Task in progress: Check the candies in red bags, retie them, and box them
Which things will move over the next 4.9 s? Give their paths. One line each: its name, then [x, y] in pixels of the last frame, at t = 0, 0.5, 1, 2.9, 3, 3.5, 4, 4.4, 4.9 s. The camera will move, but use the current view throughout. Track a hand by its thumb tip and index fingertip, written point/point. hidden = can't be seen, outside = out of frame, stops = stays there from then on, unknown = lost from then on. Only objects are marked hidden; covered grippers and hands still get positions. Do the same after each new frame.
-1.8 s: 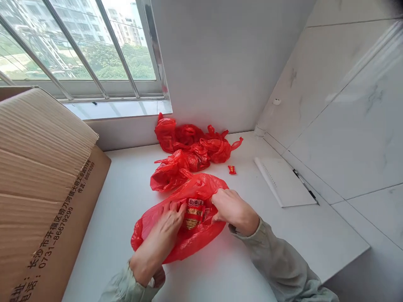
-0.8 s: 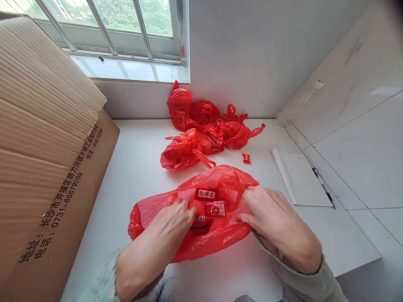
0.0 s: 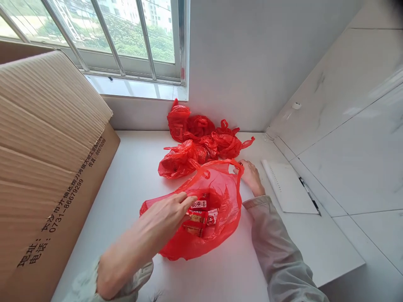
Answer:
red plastic bag: [198, 211] [193, 220] [193, 219] [187, 219] [188, 221] [195, 219] [195, 211] [196, 209] [188, 219]
small red wrapped candy: [234, 187] [229, 212] hidden hidden hidden hidden hidden hidden hidden
red and gold snack packet: [195, 222] [195, 222] [195, 222] hidden [189, 212] [188, 216] [196, 211] [195, 213] [196, 198]
left hand: [177, 208]/[198, 206] [169, 211]/[186, 190] [155, 205]/[174, 201] unknown
right hand: [236, 170]/[237, 167] [232, 216]/[219, 209] [220, 190]/[210, 184] [235, 197]/[219, 187] [225, 202]/[209, 194] [221, 263]/[225, 264] [220, 204]/[215, 198] [220, 205]/[216, 198] [202, 209]/[210, 213]

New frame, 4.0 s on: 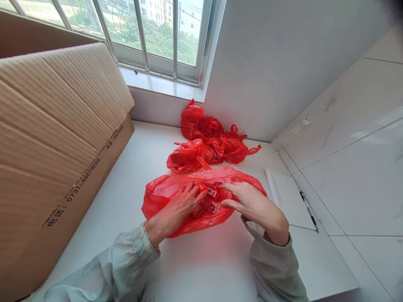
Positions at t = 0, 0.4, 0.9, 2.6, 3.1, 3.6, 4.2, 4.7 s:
red plastic bag: [198, 203] [199, 201] [193, 209] stops
red and gold snack packet: [199, 204] [199, 205] [203, 189] [212, 190] [208, 201] [211, 192] [200, 205] [199, 195]
left hand: [194, 205]/[208, 194] [192, 201]/[201, 203] [205, 202]/[203, 186] [208, 192]/[213, 188] unknown
right hand: [223, 200]/[218, 194] [223, 201]/[219, 194] [207, 200]/[215, 205] [218, 190]/[216, 186] [219, 182]/[221, 191] [223, 176]/[223, 186] [202, 203]/[198, 189] [203, 199]/[201, 178]

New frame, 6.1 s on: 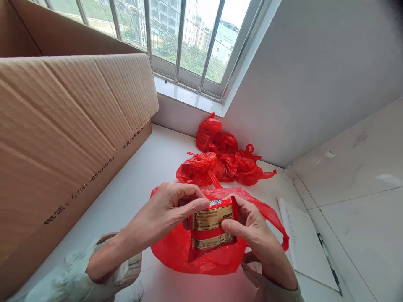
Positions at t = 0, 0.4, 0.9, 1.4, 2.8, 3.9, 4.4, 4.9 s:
red plastic bag: [200, 235] [200, 235] [200, 235] [200, 235] [200, 235] [200, 235] [200, 235] [208, 228]
red and gold snack packet: [213, 226] [214, 227] [213, 227] [215, 223] [218, 212] [215, 216] [219, 226] [199, 214]
right hand: [220, 222]/[216, 208] [222, 223]/[216, 208] [220, 223]/[213, 205] [223, 220]/[215, 205] [231, 212]/[225, 208] [235, 208]/[235, 185] [228, 225]/[222, 210] [208, 217]/[201, 199]

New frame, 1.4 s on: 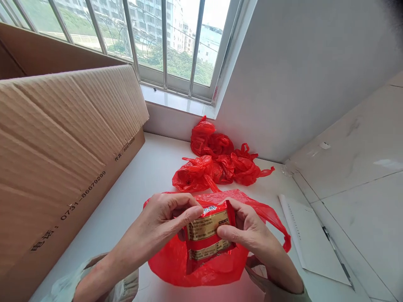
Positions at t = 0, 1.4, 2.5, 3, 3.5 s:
red and gold snack packet: [210, 234] [213, 221] [210, 225] [215, 235] [196, 224]
right hand: [217, 230]/[209, 214] [226, 218]/[218, 216] [229, 215]/[228, 190] [225, 233]/[217, 218] [206, 226]/[197, 207]

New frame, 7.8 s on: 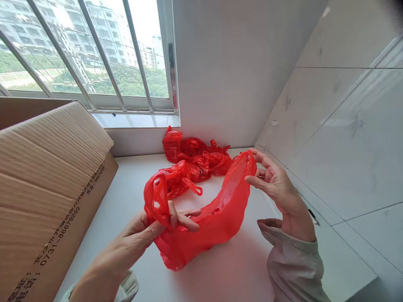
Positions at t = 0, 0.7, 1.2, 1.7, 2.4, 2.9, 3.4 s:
red plastic bag: [201, 222] [199, 229] [197, 251] [177, 258] [194, 252] [190, 240] [196, 216]
right hand: [245, 177]/[247, 151] [230, 188]/[233, 189] [193, 222]/[187, 208] [195, 258]/[193, 271] [193, 225]/[174, 223] [217, 201]/[213, 209] [226, 195]/[225, 201]

